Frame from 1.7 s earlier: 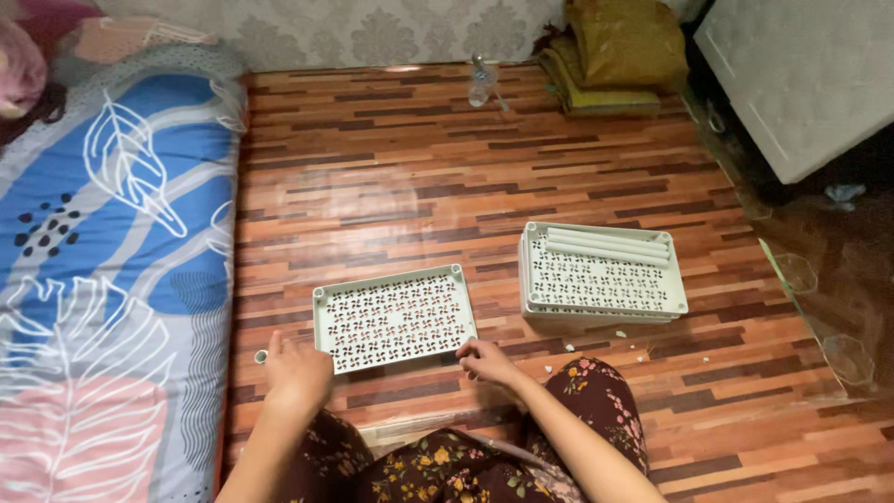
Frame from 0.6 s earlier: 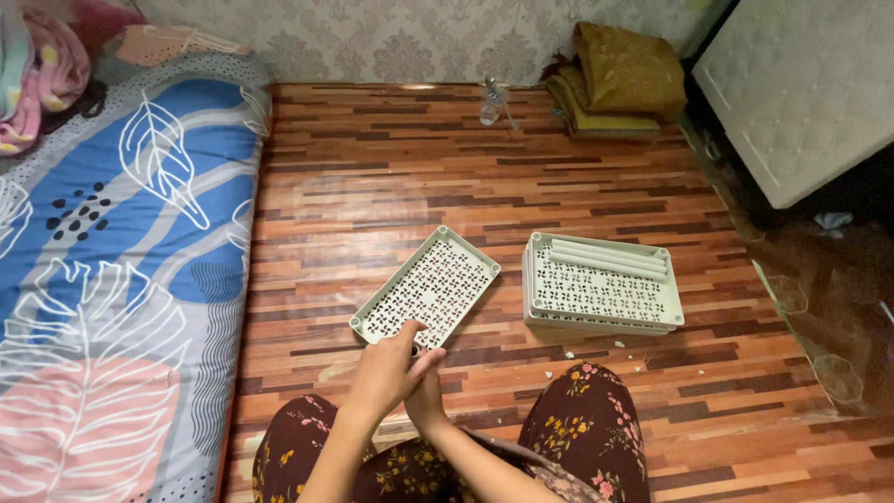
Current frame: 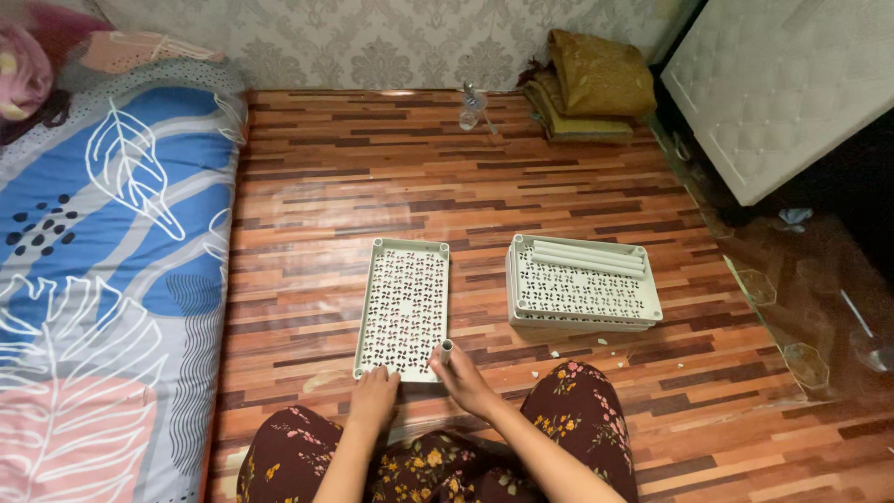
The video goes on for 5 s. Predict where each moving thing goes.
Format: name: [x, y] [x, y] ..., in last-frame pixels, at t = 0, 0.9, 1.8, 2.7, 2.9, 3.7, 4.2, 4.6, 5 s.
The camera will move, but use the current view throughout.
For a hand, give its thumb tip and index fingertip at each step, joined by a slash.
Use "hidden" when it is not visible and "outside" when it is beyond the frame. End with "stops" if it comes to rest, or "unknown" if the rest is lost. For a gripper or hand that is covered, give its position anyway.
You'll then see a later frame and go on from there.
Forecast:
white perforated plastic shelf tray: [405, 309] [402, 301] [400, 301] [388, 295] stops
white plastic tube: [444, 354] [455, 341] [462, 339] [450, 314] [456, 319] [454, 325] [456, 322] stops
left hand: [387, 393]/[392, 379] [399, 382]/[413, 359] [400, 381]/[412, 359] [403, 368]/[406, 348] stops
right hand: [430, 361]/[438, 367] [444, 319]/[444, 344] [444, 323]/[450, 350] [445, 292]/[439, 312] [447, 295]/[443, 324] [436, 307]/[445, 333] [447, 304]/[441, 321] [441, 305]/[441, 330] [440, 307]/[445, 332]

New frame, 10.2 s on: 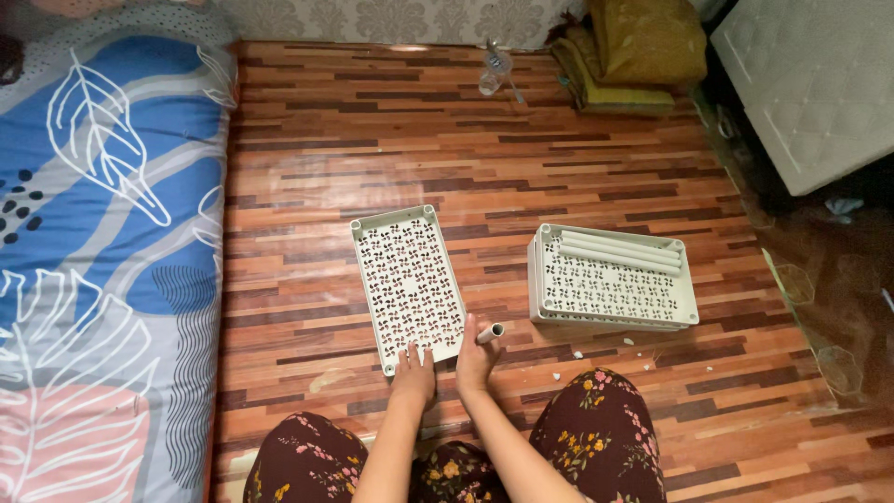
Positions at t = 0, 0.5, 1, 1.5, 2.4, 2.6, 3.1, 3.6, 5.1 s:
white plastic tube: [485, 335] [486, 339] [491, 338] [493, 335] [498, 335] [497, 336] [503, 329] [467, 338] [601, 277]
left hand: [422, 377]/[426, 347] [423, 380]/[427, 347] [423, 382]/[427, 348] [424, 376]/[427, 348] [424, 377]/[427, 349] [423, 380]/[427, 348] [425, 377]/[427, 348] [423, 380]/[426, 346] [412, 395]/[416, 352]
right hand: [471, 317]/[471, 337] [467, 322]/[469, 347] [475, 325]/[474, 340] [477, 320]/[474, 339] [473, 323]/[469, 342] [471, 325]/[477, 348] [482, 315]/[482, 334] [450, 327]/[460, 348] [621, 283]/[615, 270]

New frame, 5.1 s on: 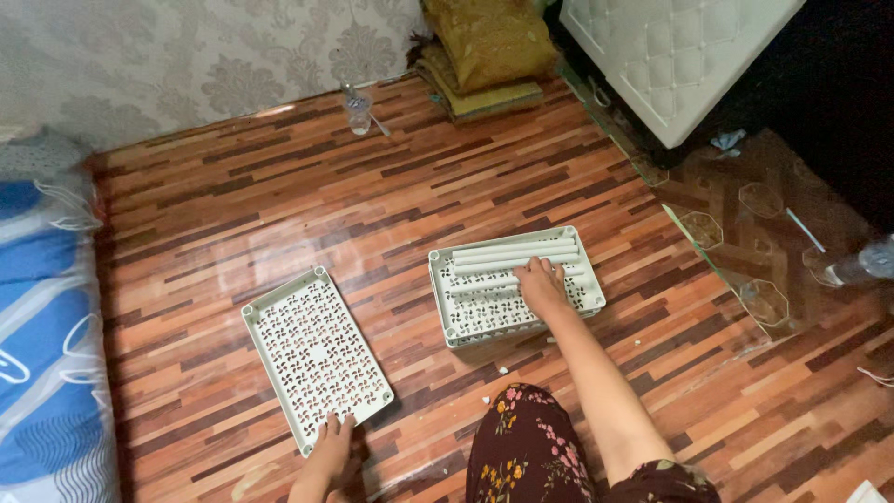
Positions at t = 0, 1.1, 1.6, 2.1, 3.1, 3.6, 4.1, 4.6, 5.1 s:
white perforated plastic shelf tray: [317, 358] [332, 341] [499, 294] [511, 281] [393, 308] [293, 329] [277, 314] [285, 328] [355, 383]
stack of white perforated trays with tubes: [514, 286] [514, 286] [514, 286] [512, 298] [397, 320] [299, 338] [281, 323] [269, 303] [269, 303]
white plastic tube: [503, 284] [276, 287] stops
left hand: [355, 460]/[349, 413] [272, 415]/[270, 412] [408, 286]/[412, 277] [442, 265]/[411, 238] [322, 348]/[334, 352] [211, 382]/[232, 386] [198, 363]/[214, 365] [197, 386]/[181, 369] [272, 442]/[272, 426]
right hand: [524, 283]/[515, 273] [483, 334]/[482, 328] [578, 278]/[578, 269] [587, 291]/[590, 294] [476, 297]/[468, 300] [383, 307]/[377, 308] [363, 291]/[360, 298] [387, 307]/[383, 291] [445, 366]/[440, 346]

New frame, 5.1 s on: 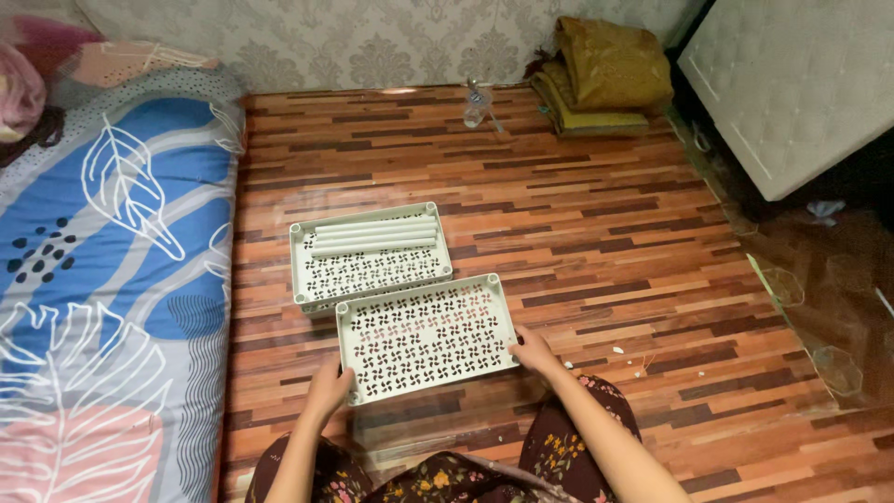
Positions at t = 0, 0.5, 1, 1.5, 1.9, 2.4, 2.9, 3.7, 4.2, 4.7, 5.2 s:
white perforated plastic shelf tray: [426, 337] [424, 346] [411, 332] [410, 331] [410, 332] [408, 338] stops
white plastic tube: [374, 247] [374, 247] [374, 247] [374, 247] [374, 247] [374, 247] [365, 253] [517, 237] [507, 270] [489, 268] [484, 265]
left hand: [349, 365]/[350, 354] [349, 380]/[346, 362] [332, 362]/[335, 346] [331, 359]/[332, 344] [338, 351]/[323, 333] [341, 296]/[340, 274] [357, 289]/[343, 291] [431, 370]/[414, 329] [417, 384]/[415, 343] [426, 387]/[416, 343] [426, 389]/[416, 344]
right hand: [506, 345]/[504, 327] [498, 352]/[495, 337] [487, 339]/[483, 324] [486, 341]/[482, 320] [482, 331]/[498, 301] [434, 260]/[430, 242] [415, 249]/[412, 242] [482, 272]/[485, 270] [476, 285]/[477, 282] [469, 282]/[470, 278] [468, 284]/[466, 278]

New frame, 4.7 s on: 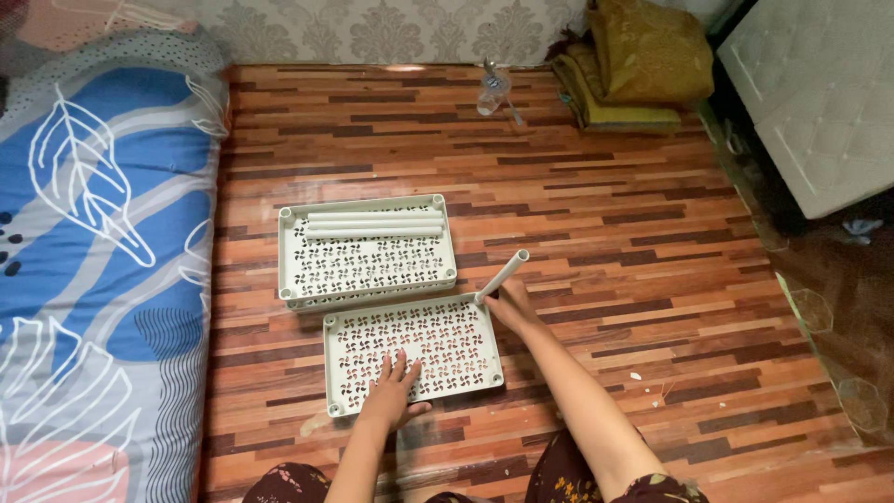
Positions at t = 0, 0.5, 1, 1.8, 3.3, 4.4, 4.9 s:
white perforated plastic shelf tray: [412, 352] [413, 354] [413, 354] [413, 352] [418, 359] [417, 374] [416, 375]
white plastic tube: [501, 277] [496, 272] [498, 274] [490, 276] [504, 282] [501, 291] [503, 297]
left hand: [429, 411]/[419, 360] [430, 414]/[420, 361] [428, 414]/[420, 360] [428, 414]/[421, 360] [414, 417]/[428, 373] [424, 410]/[391, 365] [424, 410]/[389, 364]
right hand: [481, 296]/[482, 290] [480, 298]/[478, 291] [477, 290]/[488, 284] [487, 268]/[495, 266] [499, 254]/[507, 286] [488, 268]/[504, 296] [506, 265]/[499, 296]

